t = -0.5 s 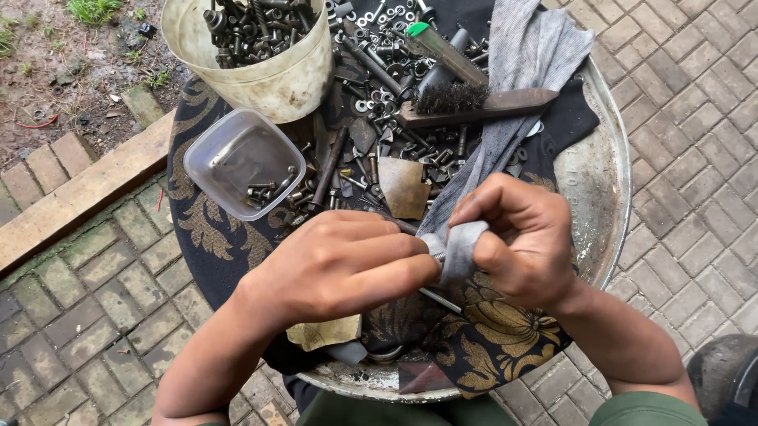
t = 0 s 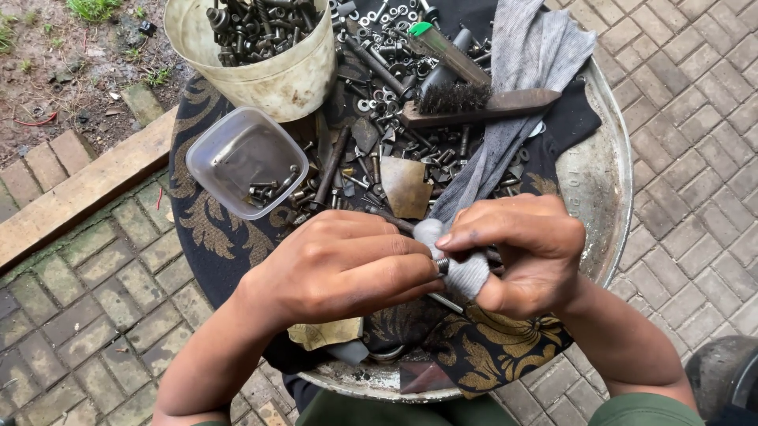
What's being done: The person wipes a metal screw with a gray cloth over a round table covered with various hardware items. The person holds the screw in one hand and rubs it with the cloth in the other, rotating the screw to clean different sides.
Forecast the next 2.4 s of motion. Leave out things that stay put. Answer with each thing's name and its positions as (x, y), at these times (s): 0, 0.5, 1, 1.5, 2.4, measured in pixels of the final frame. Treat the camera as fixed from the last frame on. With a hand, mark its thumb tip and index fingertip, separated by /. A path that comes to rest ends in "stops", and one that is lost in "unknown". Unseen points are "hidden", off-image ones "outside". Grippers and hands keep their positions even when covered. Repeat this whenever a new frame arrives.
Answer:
metal screw: (448, 266) (459, 265) (456, 260) (458, 259) (462, 257)
left hand: (428, 281)/(433, 265) (424, 274)/(433, 272) (418, 278)/(419, 276) (419, 280)/(406, 289) (413, 270)/(420, 252)
right hand: (484, 301)/(447, 242) (465, 296)/(445, 250) (449, 277)/(442, 254) (445, 256)/(438, 251) (457, 285)/(436, 236)

